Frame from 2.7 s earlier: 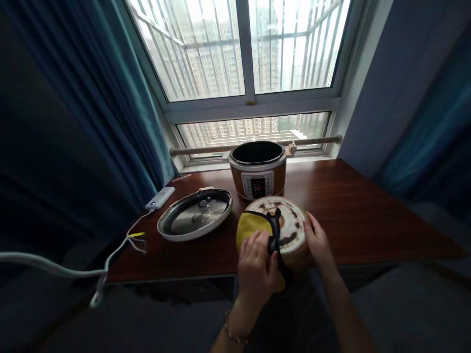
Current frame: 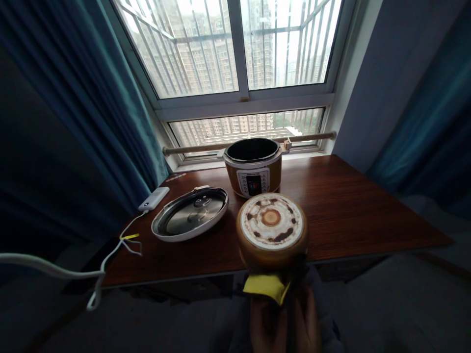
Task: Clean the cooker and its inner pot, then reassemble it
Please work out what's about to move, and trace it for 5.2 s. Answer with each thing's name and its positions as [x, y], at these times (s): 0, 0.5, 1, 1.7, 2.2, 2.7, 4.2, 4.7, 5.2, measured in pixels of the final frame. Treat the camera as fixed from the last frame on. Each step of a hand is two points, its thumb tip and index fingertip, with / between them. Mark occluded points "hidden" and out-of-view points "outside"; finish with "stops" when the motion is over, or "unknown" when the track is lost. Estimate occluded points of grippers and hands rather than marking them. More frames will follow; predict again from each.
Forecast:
yellow and black cleaning cloth: [269, 286] [315, 300] [343, 258] [291, 228] [292, 220] [308, 233] hidden hidden [363, 259]
golden-brown inner pot: [272, 231] [272, 231] [272, 231] [266, 233] [269, 231] [271, 232] [271, 235] [278, 237] [295, 233]
right hand: [293, 305]/[291, 285] [331, 281]/[310, 267] [350, 264]/[323, 230] [278, 220]/[272, 210] [268, 201]/[263, 193] [296, 206]/[288, 204] unknown

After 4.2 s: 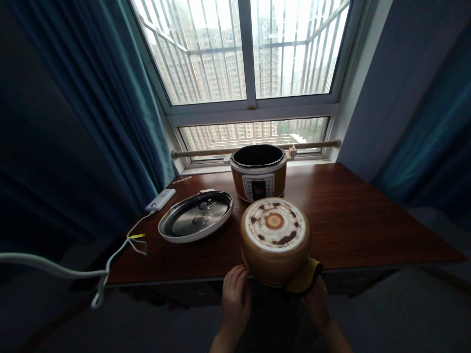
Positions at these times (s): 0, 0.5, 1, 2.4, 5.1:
yellow and black cleaning cloth: hidden hidden [369, 270] [329, 192] [300, 165]
golden-brown inner pot: [275, 240] [282, 243] [300, 239] [361, 221] [354, 218]
electric cooker body: [258, 173] [258, 173] [258, 173] [258, 173] [262, 183]
left hand: [243, 284]/[249, 272] [240, 246]/[245, 233] [253, 248]/[258, 242] [369, 245]/[370, 242] [227, 168]/[228, 173]

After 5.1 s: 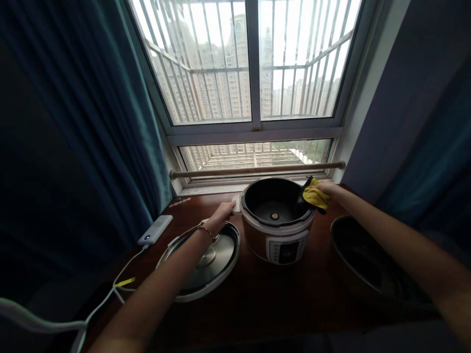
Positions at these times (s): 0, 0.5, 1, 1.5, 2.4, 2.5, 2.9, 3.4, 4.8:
yellow and black cleaning cloth: [313, 196] [317, 202] [323, 211] [330, 222] [285, 269] [289, 270] [305, 277] [306, 279] [323, 255]
electric cooker body: [277, 220] [280, 240] [282, 248] stops
left hand: [236, 200]/[237, 204] [233, 216]/[229, 227] [234, 219]/[229, 233] [278, 279]/[273, 249] [280, 285]/[280, 267] [282, 284]/[279, 263] [284, 284]/[286, 270] [284, 285]/[286, 267] [291, 286]/[281, 260]

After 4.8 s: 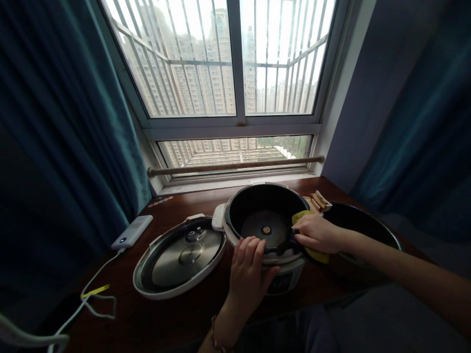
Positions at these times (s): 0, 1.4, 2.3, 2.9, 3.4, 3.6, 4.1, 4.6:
yellow and black cleaning cloth: [305, 235] hidden [271, 242] [246, 244] [237, 229] [232, 234] [236, 218] [259, 192]
left hand: [276, 265]/[267, 243] [274, 263]/[267, 244] [224, 271]/[220, 251] [264, 252]/[266, 244] [235, 221]/[239, 205] [232, 217]/[245, 200] [231, 210]/[227, 211] [252, 187]/[253, 186]

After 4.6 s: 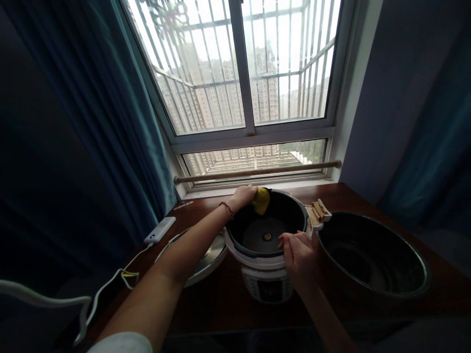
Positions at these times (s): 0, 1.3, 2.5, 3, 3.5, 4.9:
yellow and black cleaning cloth: [261, 199] [228, 240] [277, 269] [245, 258] [281, 267] [260, 196]
left hand: [254, 194]/[255, 193] [241, 227]/[231, 225] [283, 254]/[276, 259] [241, 254]/[248, 243] [258, 301]/[267, 288] [250, 263]/[254, 248]
right hand: [286, 240]/[282, 247] [287, 242]/[281, 243] [291, 242]/[283, 238] [286, 242]/[281, 239] [227, 263]/[235, 252] [265, 198]/[263, 201]

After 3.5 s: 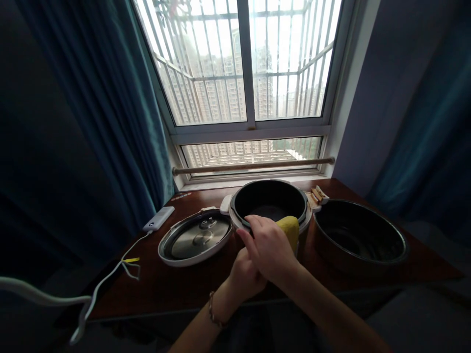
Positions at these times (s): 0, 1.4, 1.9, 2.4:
yellow and black cleaning cloth: [288, 232] [262, 183] [299, 204] hidden
left hand: [269, 260]/[276, 251] [258, 235]/[261, 223] [257, 234]/[262, 223] [241, 228]/[244, 209]
right hand: [241, 229]/[246, 223] [267, 184]/[265, 187] [294, 215]/[292, 215] unknown

